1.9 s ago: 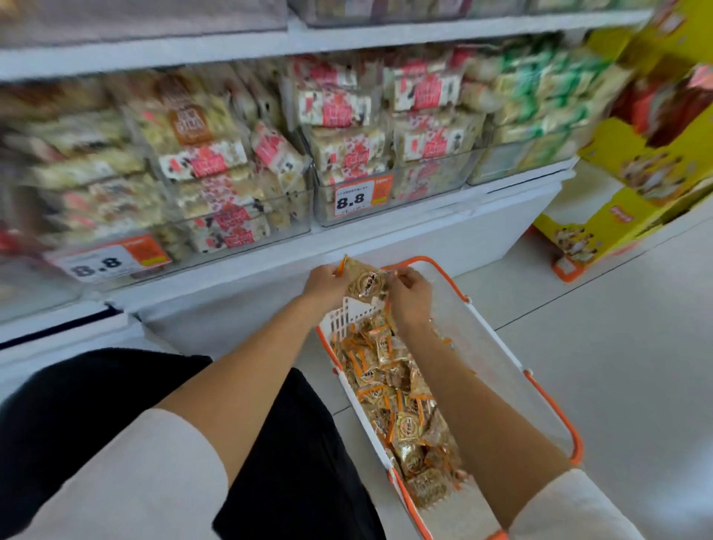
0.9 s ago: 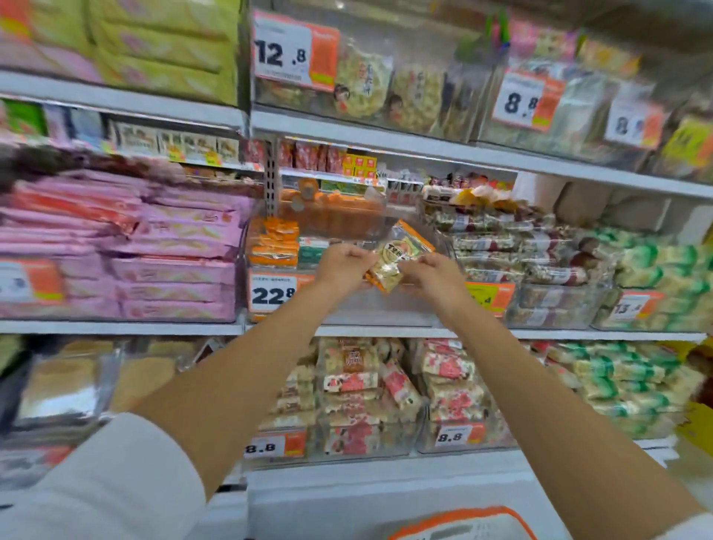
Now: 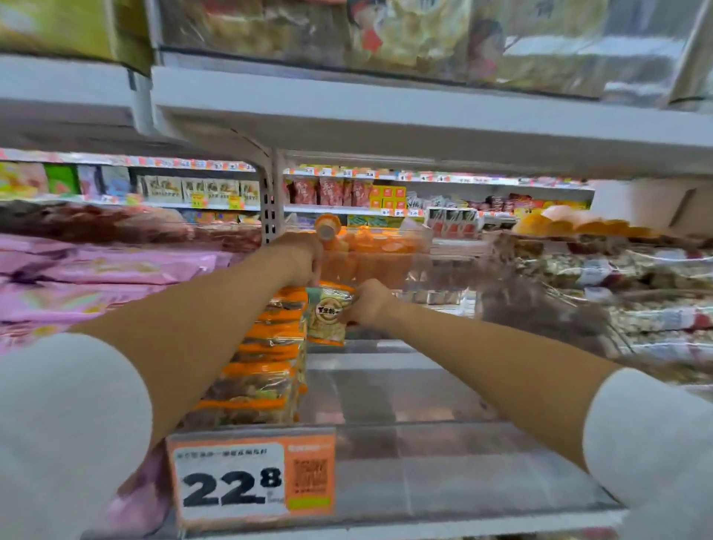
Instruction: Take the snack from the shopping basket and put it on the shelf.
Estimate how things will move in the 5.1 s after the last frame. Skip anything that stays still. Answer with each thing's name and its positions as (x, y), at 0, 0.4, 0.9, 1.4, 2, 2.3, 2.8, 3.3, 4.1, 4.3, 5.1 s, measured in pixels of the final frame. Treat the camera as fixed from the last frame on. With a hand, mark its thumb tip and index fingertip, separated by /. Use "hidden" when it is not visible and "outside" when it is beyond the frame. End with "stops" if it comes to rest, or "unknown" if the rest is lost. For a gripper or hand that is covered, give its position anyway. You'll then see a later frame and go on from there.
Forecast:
gold snack packet with orange ends: hidden hidden hidden hidden hidden hidden hidden outside outside outside (385, 288)
left hand: (313, 276)/(313, 280) (309, 279)/(307, 281) (332, 273)/(323, 278) (528, 377)/(550, 411) outside outside outside outside outside outside (361, 259)/(349, 242)
right hand: (334, 318)/(351, 319) (354, 313)/(348, 318) (353, 323)/(366, 322) (553, 394)/(545, 389) outside outside outside outside outside outside (390, 300)/(405, 298)

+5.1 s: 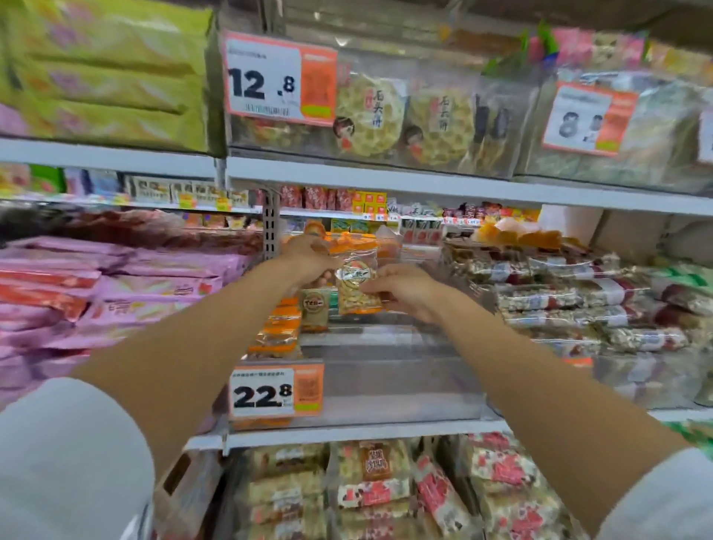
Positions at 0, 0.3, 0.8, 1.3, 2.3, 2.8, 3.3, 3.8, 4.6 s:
gold snack packet with orange ends: (356, 283) (333, 292) (316, 311) stops
left hand: (341, 263)/(333, 251) (322, 269)/(316, 263) (304, 282)/(302, 276) (300, 270)/(300, 277) outside outside outside outside outside
right hand: (360, 292)/(370, 290) (337, 301)/(350, 299) (325, 320)/(331, 317) (330, 332)/(336, 328) outside outside outside outside outside

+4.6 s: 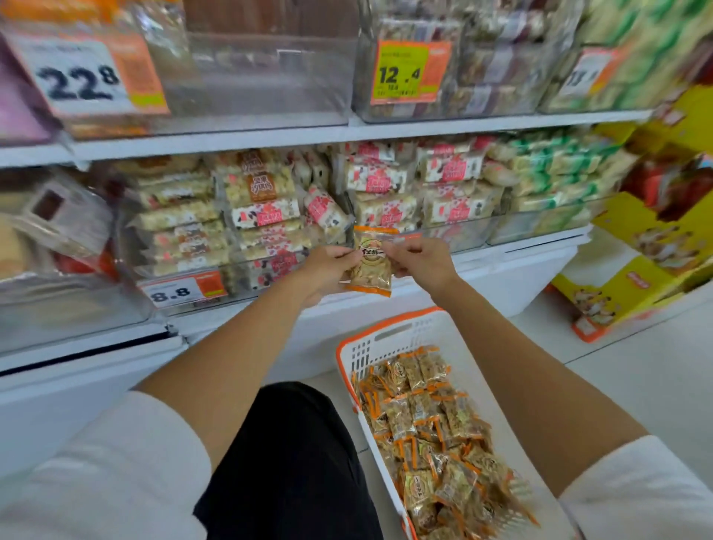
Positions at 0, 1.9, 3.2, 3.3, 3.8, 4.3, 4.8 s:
gold snack packet with orange ends: (372, 261) (164, 42) (164, 39) (163, 40) (162, 31) stops
left hand: (360, 257)/(361, 262) (138, 0)/(134, 2) (129, 3)/(138, 11) (130, 4)/(139, 12) outside outside (409, 299)/(412, 307)
right hand: (386, 247)/(388, 261) (181, 56)/(191, 59) (187, 59)/(188, 59) (185, 61)/(187, 57) (196, 54)/(202, 49) (282, 29)/(284, 10) (417, 312)/(423, 314)

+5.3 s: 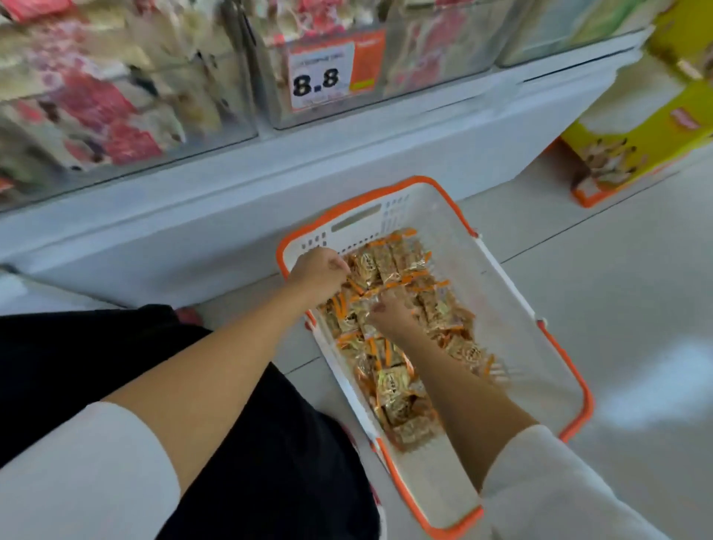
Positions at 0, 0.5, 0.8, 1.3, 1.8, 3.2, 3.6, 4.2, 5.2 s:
gold snack packet with orange ends: hidden hidden (356, 312) (315, 158) hidden hidden hidden hidden hidden
left hand: (341, 274)/(349, 279) (324, 267)/(332, 270) (315, 269)/(324, 268) (292, 100)/(289, 105) unknown
right hand: (372, 318)/(373, 320) (368, 355)/(365, 325) (366, 327)/(360, 313) (318, 150)/(290, 151) outside outside outside unknown

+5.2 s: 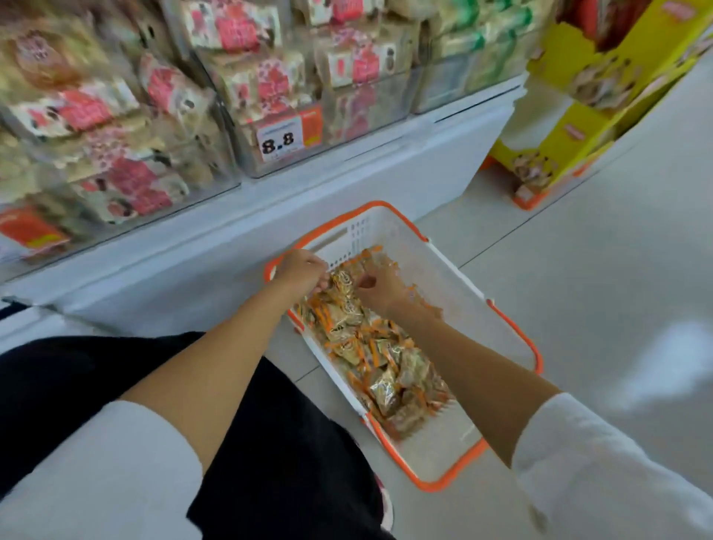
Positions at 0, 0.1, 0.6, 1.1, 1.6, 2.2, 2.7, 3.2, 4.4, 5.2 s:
gold snack packet with orange ends: hidden hidden hidden (342, 299) (333, 307) (286, 151) outside outside outside outside
left hand: (323, 268)/(326, 274) (319, 275)/(325, 280) (301, 277)/(310, 278) (300, 275)/(308, 276) (300, 271)/(306, 271) (264, 135)/(247, 132) outside outside outside outside
right hand: (360, 292)/(360, 296) (361, 310)/(359, 309) (334, 303)/(342, 270) (355, 313)/(343, 285) (350, 312)/(339, 291) (287, 151)/(281, 150) outside outside outside outside

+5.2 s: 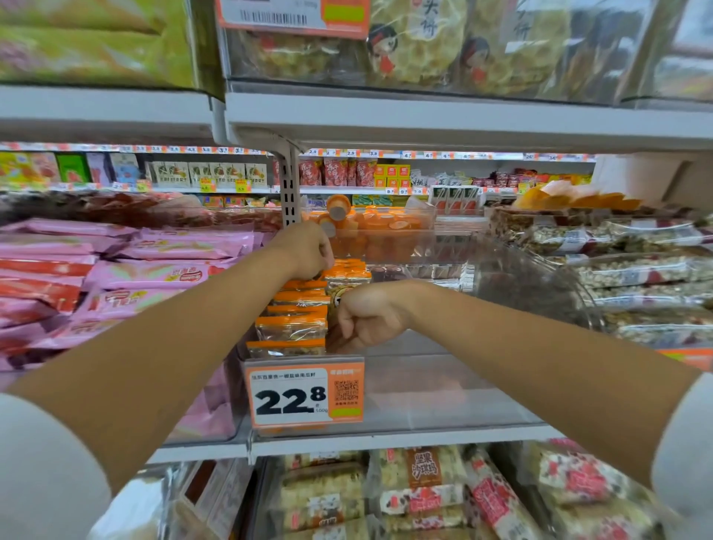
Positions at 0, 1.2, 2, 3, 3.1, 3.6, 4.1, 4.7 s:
gold snack packet with orange ends: hidden hidden hidden outside outside outside (574, 419) (361, 294)
left hand: (325, 259)/(327, 266) (465, 312)/(471, 307) outside outside outside outside (551, 350)/(531, 378) (342, 261)/(342, 264)
right hand: (352, 337)/(322, 337) (495, 325)/(503, 314) outside outside outside outside (593, 459)/(635, 487) (371, 304)/(392, 300)

